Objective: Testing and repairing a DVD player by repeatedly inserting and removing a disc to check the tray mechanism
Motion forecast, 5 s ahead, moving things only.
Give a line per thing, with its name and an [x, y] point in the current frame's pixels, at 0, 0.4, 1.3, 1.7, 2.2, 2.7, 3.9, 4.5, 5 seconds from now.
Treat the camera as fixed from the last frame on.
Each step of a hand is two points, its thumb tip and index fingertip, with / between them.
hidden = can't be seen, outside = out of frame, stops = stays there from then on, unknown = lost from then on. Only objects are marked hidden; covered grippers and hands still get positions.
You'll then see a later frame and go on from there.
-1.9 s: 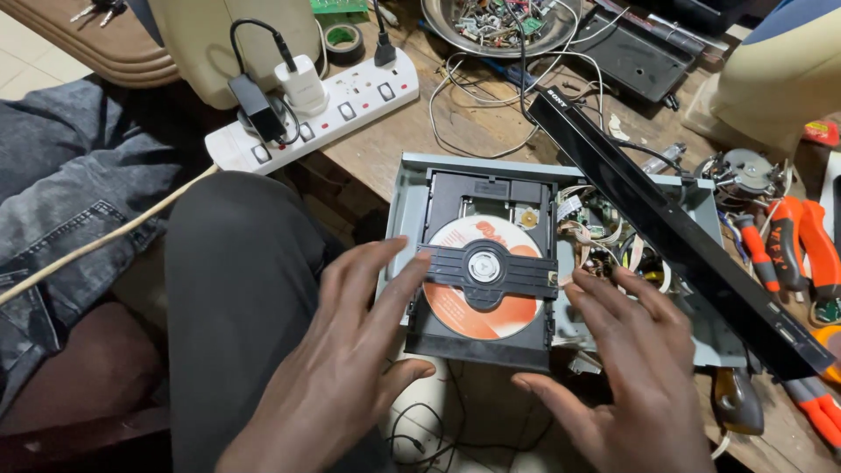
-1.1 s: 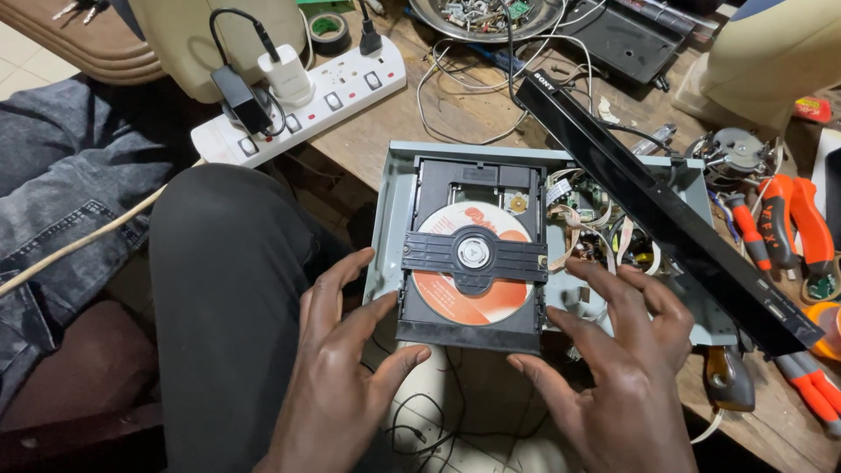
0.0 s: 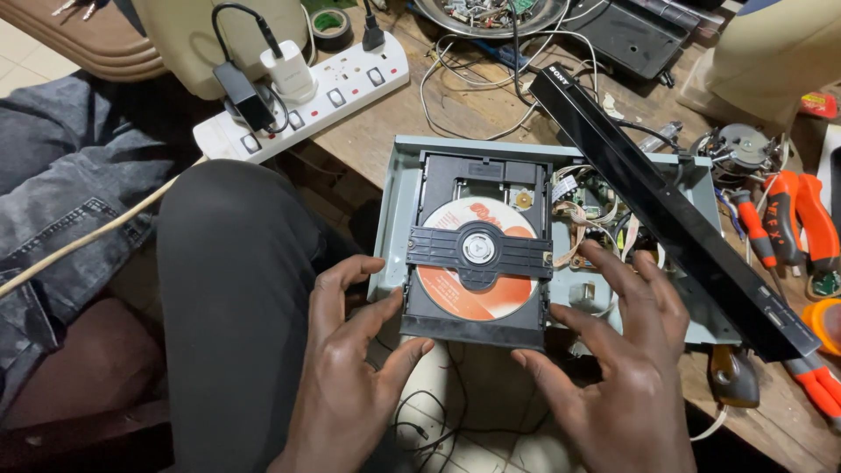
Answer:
left hand: [426, 342]/[403, 296] [422, 339]/[398, 288] [424, 338]/[398, 282] [426, 341]/[398, 282] [431, 337]/[397, 290] [434, 340]/[400, 283] [428, 335]/[407, 273] [431, 343]/[396, 285] [413, 320]/[397, 319]
right hand: [519, 353]/[549, 315] [514, 351]/[541, 310] [517, 352]/[540, 303] [515, 356]/[547, 302] [526, 350]/[549, 322] [527, 349]/[554, 327] [528, 351]/[551, 290] [519, 361]/[540, 317] [531, 357]/[541, 340]

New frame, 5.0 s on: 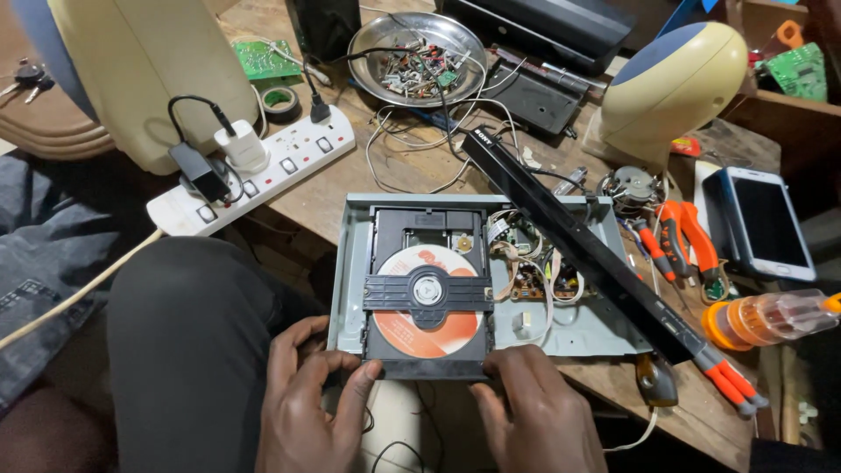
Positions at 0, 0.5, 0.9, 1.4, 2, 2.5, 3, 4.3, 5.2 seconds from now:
black disc tray: [427, 367] [426, 373] [428, 427] [430, 428] [429, 366] [428, 368] [432, 374] [432, 387] [432, 384]
orange and white disc: [427, 300] [427, 300] [426, 350] [428, 352] [427, 298] [429, 308] stops
left hand: [370, 367]/[355, 368] [361, 363]/[365, 368] [371, 364]/[368, 371] [376, 367]/[366, 371] [375, 368]/[353, 368] [363, 367]/[360, 378] [366, 360]/[349, 398] [364, 359]/[351, 412] [362, 367]/[352, 411]
right hand: [481, 387]/[487, 370] [480, 379]/[488, 362] [475, 395]/[501, 367] [474, 406]/[505, 390] [473, 407]/[501, 378] [479, 391]/[491, 365] [483, 389]/[493, 369] [499, 396]/[493, 326] [497, 397]/[493, 328]

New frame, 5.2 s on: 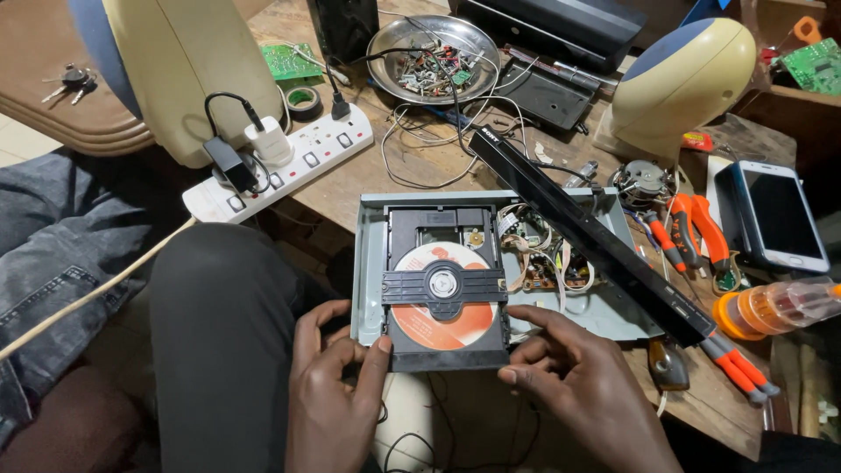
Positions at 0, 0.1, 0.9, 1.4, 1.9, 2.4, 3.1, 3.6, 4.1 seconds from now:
black disc tray: [445, 359] [447, 355] [445, 357] [446, 357] [447, 365] [450, 427] [448, 345] stops
orange and white disc: [443, 294] [443, 294] [443, 294] [443, 294] [444, 298] [445, 350] [451, 418] stops
left hand: [380, 342]/[370, 383] [380, 351]/[377, 377] [384, 366]/[385, 361] [385, 369]/[383, 365] [392, 370]/[379, 344] [383, 368]/[379, 346] [383, 370]/[379, 341] stops
right hand: [507, 375]/[503, 311] [506, 374]/[512, 322] [508, 363]/[514, 335] [506, 364]/[514, 336] [506, 369]/[523, 329] [509, 431]/[522, 348] unknown

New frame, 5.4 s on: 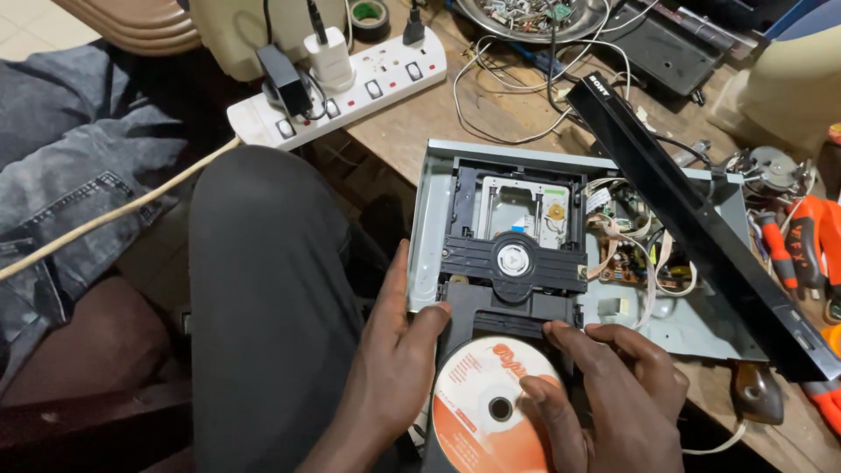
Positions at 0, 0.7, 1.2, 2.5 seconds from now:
left hand: [439, 304]/[407, 240] [426, 296]/[407, 244] [451, 303]/[405, 236] [491, 314]/[482, 283]
right hand: [542, 377]/[559, 329] [511, 377]/[528, 318] [591, 389]/[602, 339] [615, 375]/[621, 339]

